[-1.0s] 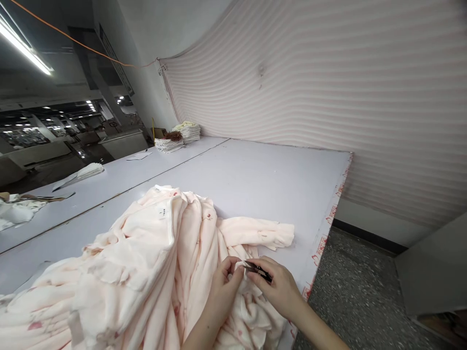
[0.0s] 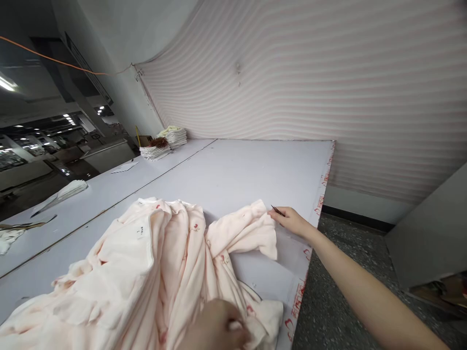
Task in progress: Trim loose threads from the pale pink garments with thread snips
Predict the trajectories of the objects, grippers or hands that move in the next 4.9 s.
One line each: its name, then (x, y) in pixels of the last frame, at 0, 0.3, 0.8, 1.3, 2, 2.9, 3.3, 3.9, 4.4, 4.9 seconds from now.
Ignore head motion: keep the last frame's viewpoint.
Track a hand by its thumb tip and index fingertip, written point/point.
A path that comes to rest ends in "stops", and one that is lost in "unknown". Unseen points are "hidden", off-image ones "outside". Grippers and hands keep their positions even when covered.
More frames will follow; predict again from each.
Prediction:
black thread snips: (278, 211) (272, 224) (276, 247) (272, 256) (264, 259) (257, 259) (262, 262) (261, 264) (265, 224) (278, 229)
pale pink fleece garment: (250, 237) (250, 246) (255, 266) (255, 269) (255, 273) (249, 287) (248, 287) (249, 290) (250, 285) hidden
pale pink fleece garment: hidden (239, 226) (239, 226) (239, 226) (239, 226) (239, 226) (239, 226) (239, 226) (238, 228) (252, 242)
right hand: (264, 218)/(270, 226) (260, 226)/(267, 238) (268, 250)/(268, 244) (267, 260)/(260, 252) (269, 260)/(265, 260) (247, 260)/(248, 259) (253, 258)/(254, 263) (251, 263)/(247, 262) (267, 224)/(264, 223) (267, 225)/(271, 241)

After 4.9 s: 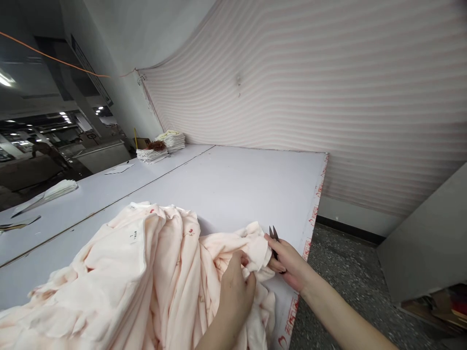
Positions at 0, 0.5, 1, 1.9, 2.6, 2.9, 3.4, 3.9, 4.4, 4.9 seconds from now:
black thread snips: (274, 238) (275, 266) (264, 247) (263, 269) (262, 262) (266, 267) (266, 233) (266, 240) (267, 263) (266, 259)
pale pink fleece garment: (248, 251) (250, 268) (245, 277) (247, 290) (249, 291) (246, 293) (252, 281) hidden hidden hidden
pale pink fleece garment: hidden (248, 235) (248, 235) (248, 235) (248, 235) (248, 235) (247, 238) (248, 253) (246, 262) (244, 265)
left hand: (252, 273)/(251, 260) (247, 270)/(249, 263) (245, 265)/(248, 263) (246, 268)/(251, 263) (250, 268)/(250, 259) (247, 264)/(248, 268) (249, 277)/(254, 284) (255, 271)/(245, 256) (235, 273)/(241, 269) (232, 275)/(238, 278)
right hand: (264, 233)/(267, 250) (263, 266)/(259, 259) (254, 252)/(256, 259) (258, 270)/(251, 262) (255, 261)/(253, 265) (254, 268)/(254, 266) (262, 240)/(257, 229) (259, 239)/(259, 250) (258, 259)/(254, 249) (260, 266)/(255, 258)

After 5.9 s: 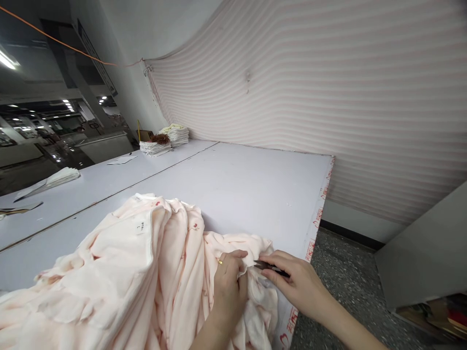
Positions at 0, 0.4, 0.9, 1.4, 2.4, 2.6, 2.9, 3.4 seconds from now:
black thread snips: (270, 266) (265, 267) (264, 268) (256, 249) (254, 258) (254, 253) (253, 245) (253, 258)
pale pink fleece garment: (251, 270) (251, 273) (251, 276) (245, 277) (242, 280) (242, 279) (244, 282) (242, 285)
left hand: (237, 270)/(244, 277) (237, 270)/(244, 276) (238, 271)/(245, 274) (241, 255)/(242, 249) (237, 253)/(239, 254) (236, 253)/(238, 249) (245, 258)/(249, 258) (238, 256)/(237, 255)
right hand: (267, 269)/(258, 261) (267, 269)/(259, 262) (264, 270)/(255, 265) (248, 247)/(245, 250) (243, 257)/(240, 251) (245, 255)/(243, 255) (249, 247)/(249, 253) (246, 260)/(242, 256)

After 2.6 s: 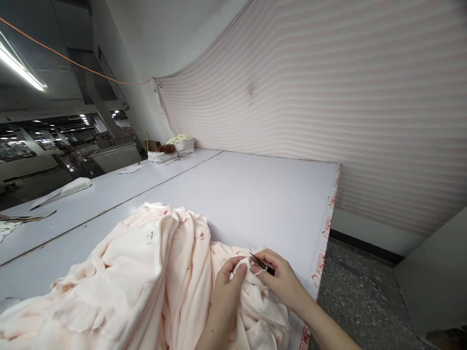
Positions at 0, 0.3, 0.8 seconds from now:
left hand: (244, 264)/(245, 259) (254, 269)/(257, 270) (246, 267)/(245, 266)

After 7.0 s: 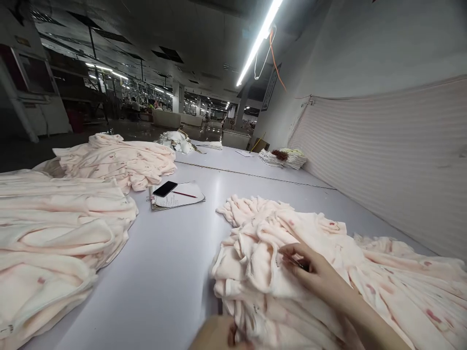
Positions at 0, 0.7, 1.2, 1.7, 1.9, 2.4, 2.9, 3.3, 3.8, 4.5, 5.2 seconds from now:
black thread snips: (300, 262) (286, 233) (267, 276) (305, 238) (305, 230) (304, 233) (270, 236) (261, 233) (268, 233) (272, 239) (271, 246)
pile of pale pink garments: (321, 277) (320, 271) (310, 269) (307, 279) (310, 280) (304, 280) (301, 277) (306, 270) (311, 265) (310, 267) (309, 283)
left hand: (251, 344)/(245, 330) (268, 230)/(271, 231) (244, 216)/(246, 207) (224, 254)/(225, 246) (237, 254)/(237, 247) (265, 283)/(260, 259) (280, 291)/(275, 263) (246, 234)/(242, 228) (251, 233)/(254, 235) (248, 229)/(254, 229) (222, 267)/(222, 266)
right hand: (286, 257)/(283, 261) (277, 234)/(279, 235) (269, 277)/(264, 263) (301, 242)/(299, 244) (305, 233)/(298, 229) (298, 235)/(299, 233) (263, 236)/(260, 229) (261, 235)/(262, 239) (267, 233)/(268, 234) (265, 242)/(263, 236) (268, 247)/(268, 239)

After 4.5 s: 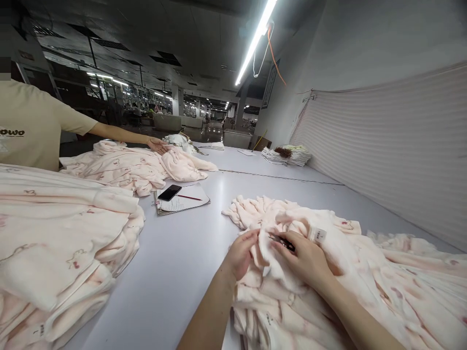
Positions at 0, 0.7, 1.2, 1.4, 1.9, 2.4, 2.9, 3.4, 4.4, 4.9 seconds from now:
black thread snips: (284, 242) (284, 250) (265, 244) (270, 234) (269, 230) (260, 273) (274, 242) (287, 313) (274, 291) (269, 287)
pile of pale pink garments: (328, 272) (327, 289) (317, 285) (321, 283) (324, 280) (328, 287) (337, 291) (342, 296) (359, 313) (356, 308)
left hand: (259, 234)/(265, 233) (234, 274)/(233, 271) (236, 264)/(228, 257) (242, 254)/(237, 247) (244, 252)/(251, 251) (237, 242)/(238, 235) (247, 310)/(246, 290) (254, 291)/(257, 283) (259, 288)/(261, 279) (264, 285)/(266, 285)
right hand: (277, 246)/(274, 239) (281, 251)/(280, 243) (258, 243)/(258, 249) (263, 233)/(264, 240) (274, 233)/(270, 230) (259, 277)/(255, 272) (270, 244)/(272, 239) (283, 308)/(274, 292) (274, 295)/(263, 282) (280, 289)/(270, 275)

